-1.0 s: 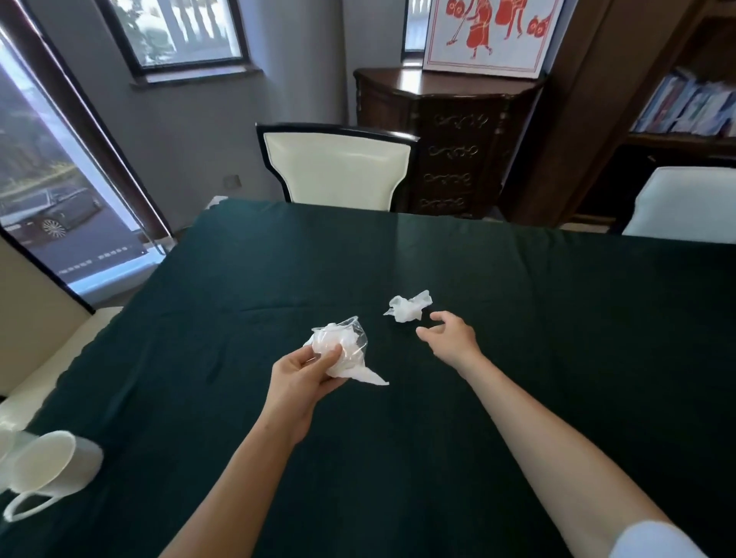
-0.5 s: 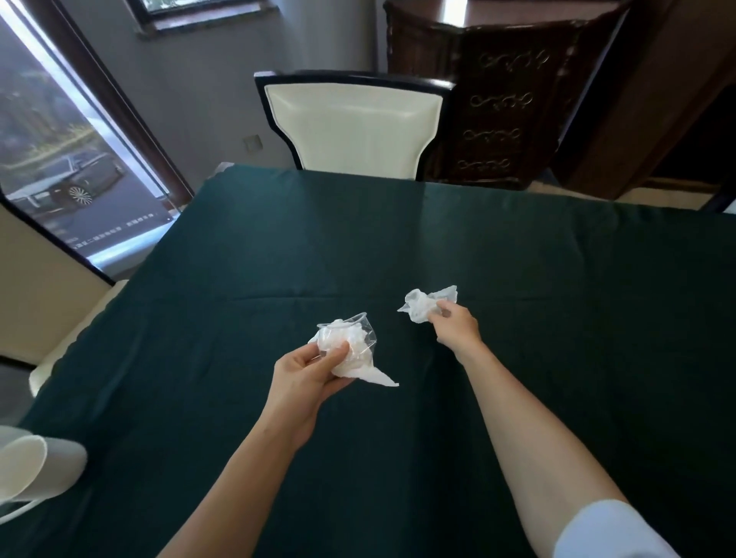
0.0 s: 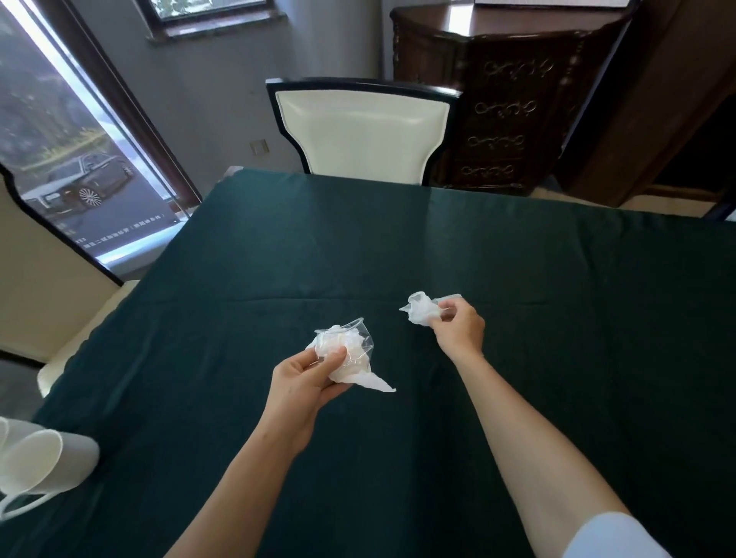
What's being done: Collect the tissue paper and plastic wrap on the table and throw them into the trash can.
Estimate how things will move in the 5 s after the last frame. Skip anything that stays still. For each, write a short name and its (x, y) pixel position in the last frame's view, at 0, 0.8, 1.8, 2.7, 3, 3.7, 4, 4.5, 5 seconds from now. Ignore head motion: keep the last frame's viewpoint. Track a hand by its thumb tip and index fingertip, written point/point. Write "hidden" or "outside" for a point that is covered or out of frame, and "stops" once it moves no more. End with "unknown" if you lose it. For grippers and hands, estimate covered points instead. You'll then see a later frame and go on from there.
wad of tissue and clear plastic wrap: (347, 352) (325, 382) outside hidden hidden hidden outside outside outside
crumpled white tissue: (423, 308) (381, 358) hidden hidden hidden hidden hidden hidden hidden
left hand: (342, 351)/(350, 348) (329, 383)/(337, 380) outside unknown
right hand: (432, 320)/(435, 308) (404, 357)/(398, 366) outside unknown

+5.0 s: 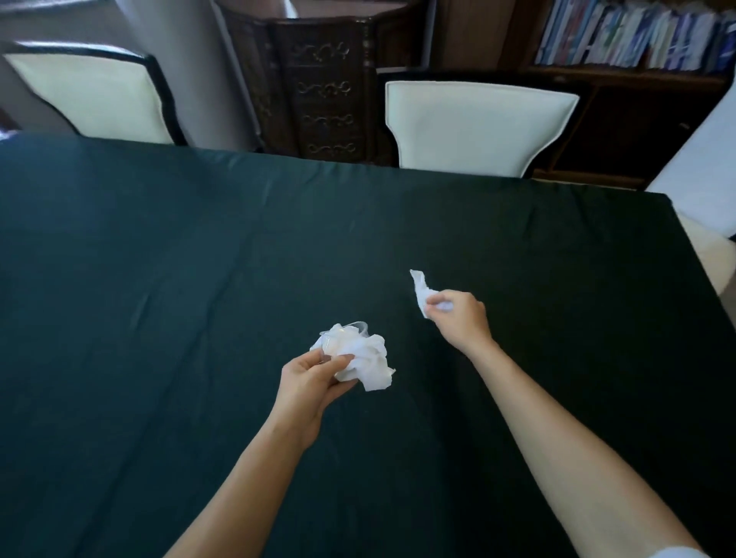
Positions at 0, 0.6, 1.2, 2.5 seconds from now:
wad of tissue and clear plastic wrap: (355, 352) outside hidden outside
left hand: (346, 362)/(350, 366) outside unknown
right hand: (432, 308)/(427, 313) outside unknown

